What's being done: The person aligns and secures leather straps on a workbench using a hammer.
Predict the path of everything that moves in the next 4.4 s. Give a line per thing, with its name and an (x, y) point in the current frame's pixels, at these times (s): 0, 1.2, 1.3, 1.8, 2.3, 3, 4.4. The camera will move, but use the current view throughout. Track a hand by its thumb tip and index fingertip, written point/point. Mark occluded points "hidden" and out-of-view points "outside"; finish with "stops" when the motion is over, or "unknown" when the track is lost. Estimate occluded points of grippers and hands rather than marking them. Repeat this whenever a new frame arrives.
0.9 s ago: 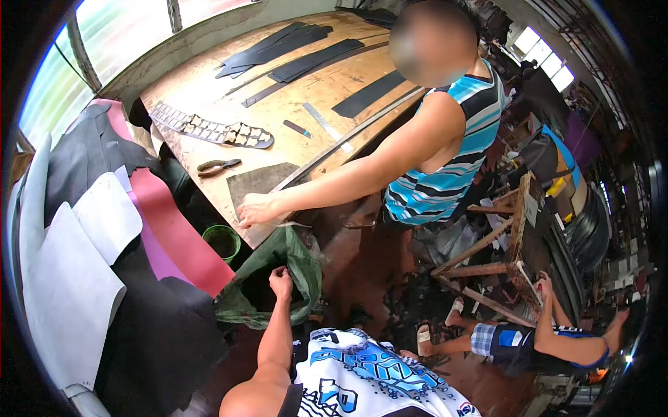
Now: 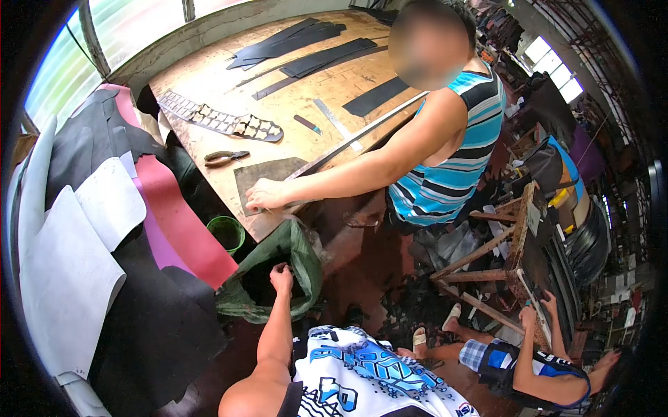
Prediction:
left hand: (286, 265)/(285, 263) (284, 265)/(284, 263) (284, 265)/(284, 263) (284, 266)/(283, 263) (285, 265)/(285, 263) (291, 259)/(291, 258) (281, 235)/(278, 228)
right hand: (398, 349)/(396, 351) (391, 353)/(396, 355) (392, 350)/(396, 354) (391, 352)/(397, 354) (385, 353)/(391, 350) (386, 352)/(391, 353) (383, 354)/(382, 354)

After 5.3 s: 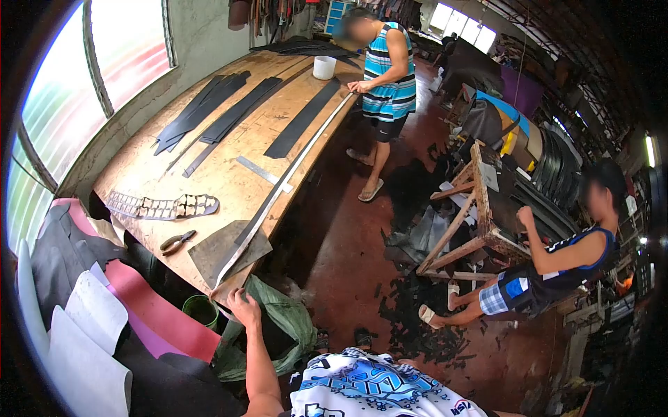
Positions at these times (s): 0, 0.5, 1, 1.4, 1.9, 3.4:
long black leather strap: (281, 182) (281, 182) (281, 182) (274, 191) (281, 184) (230, 179)
left hand: (247, 296)/(242, 291) (247, 296)/(243, 292) (246, 294)/(243, 291) (238, 249)/(233, 245) (237, 237)/(232, 236) (107, 163)/(109, 162)

